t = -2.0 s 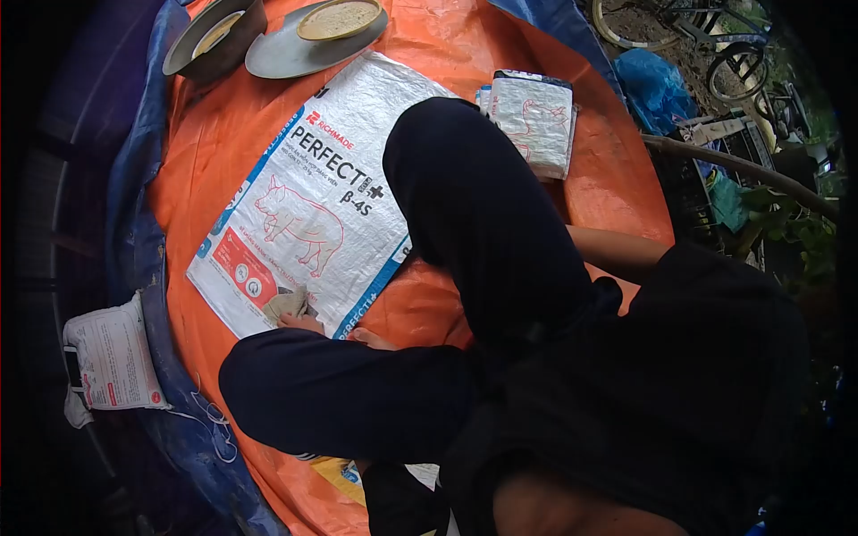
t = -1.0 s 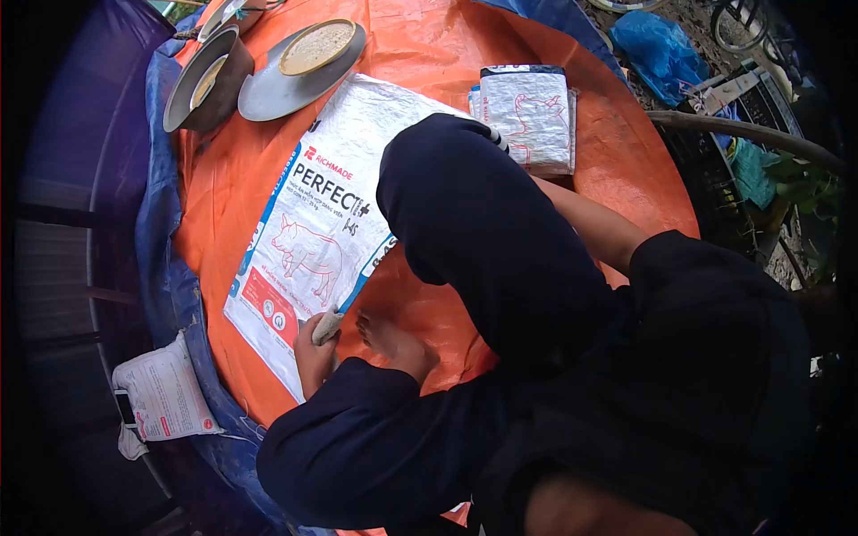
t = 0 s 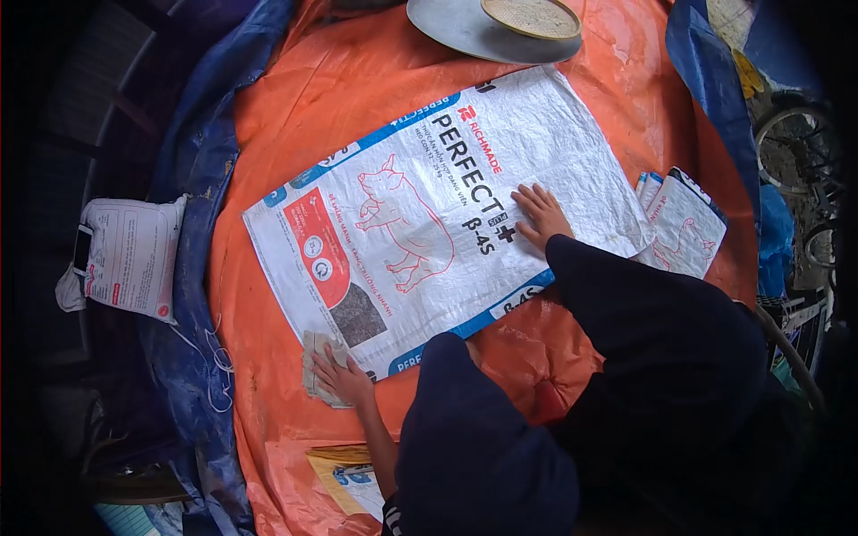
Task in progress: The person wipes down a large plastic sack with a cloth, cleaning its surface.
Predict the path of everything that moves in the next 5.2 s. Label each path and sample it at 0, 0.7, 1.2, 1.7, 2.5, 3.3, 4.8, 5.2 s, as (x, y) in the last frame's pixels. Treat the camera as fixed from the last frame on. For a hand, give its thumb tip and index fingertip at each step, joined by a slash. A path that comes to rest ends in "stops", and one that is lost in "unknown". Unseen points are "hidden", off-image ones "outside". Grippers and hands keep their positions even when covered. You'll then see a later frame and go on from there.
beige folded cloth: (330, 368) (368, 324) (417, 300) (347, 286) (417, 246) hidden (406, 229) (319, 252)
left hand: (351, 353)/(326, 342) (399, 319)/(388, 302) (448, 304)/(433, 279) (377, 272)/(360, 253) (456, 243)/(454, 218) unknown

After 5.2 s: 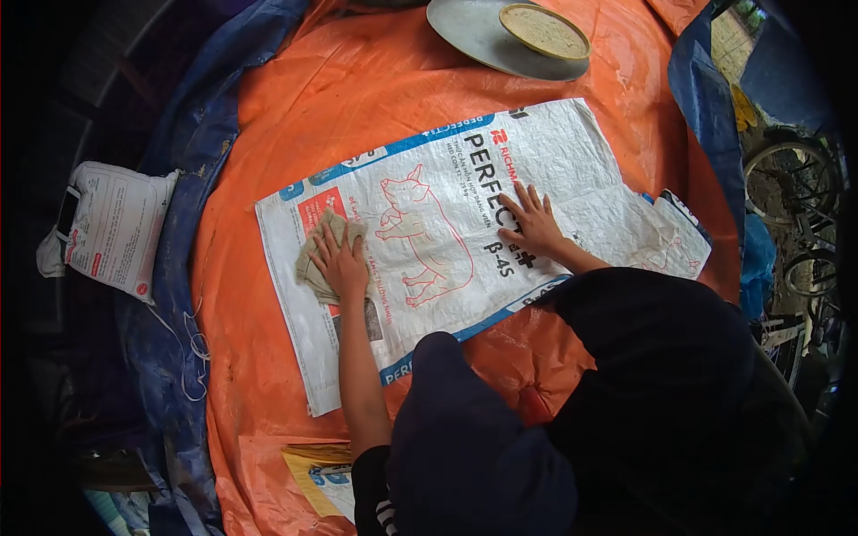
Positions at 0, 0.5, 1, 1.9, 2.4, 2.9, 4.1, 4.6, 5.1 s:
beige folded cloth: (330, 256) (389, 254) (352, 217) (397, 242) (344, 214) (331, 264) (298, 275) stops
left hand: (358, 240)/(346, 224) (426, 258)/(423, 234) (380, 201)/(368, 185) (436, 247)/(432, 223) (372, 196)/(359, 183) (364, 251)/(350, 237) (321, 258)/(304, 249) stops

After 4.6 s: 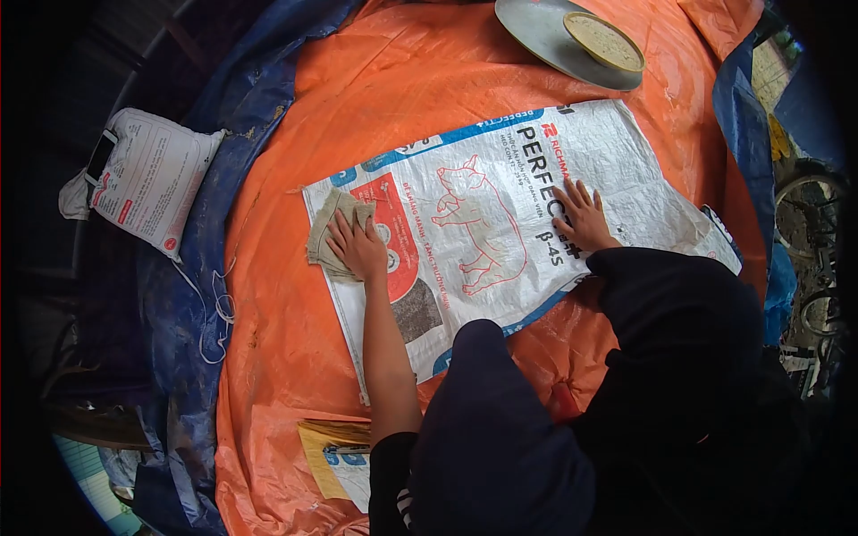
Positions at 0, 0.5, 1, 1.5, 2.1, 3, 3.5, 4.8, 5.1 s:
beige folded cloth: (341, 233) (341, 233) (342, 233) (342, 234) (344, 234) (344, 234) (344, 234) (411, 208) (472, 171)

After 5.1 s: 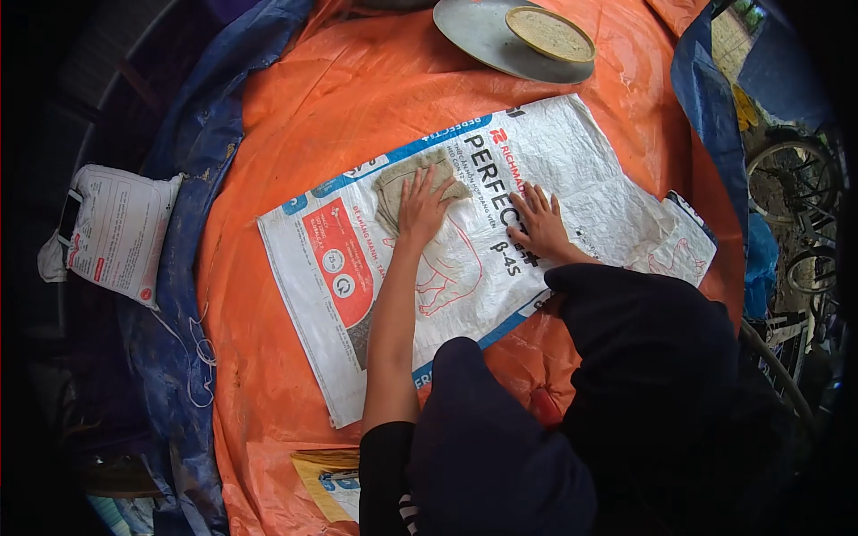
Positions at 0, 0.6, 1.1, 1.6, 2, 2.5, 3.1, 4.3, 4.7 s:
beige folded cloth: (418, 192) (293, 251) (427, 200) (290, 260) (451, 223) (309, 258) (411, 257) hidden (304, 291)
left hand: (450, 200)/(452, 178) (321, 233)/(308, 224) (458, 210)/(457, 188) (312, 243)/(297, 235) (479, 237)/(482, 215) (339, 251)/(327, 235) (436, 272)/(437, 252) unknown

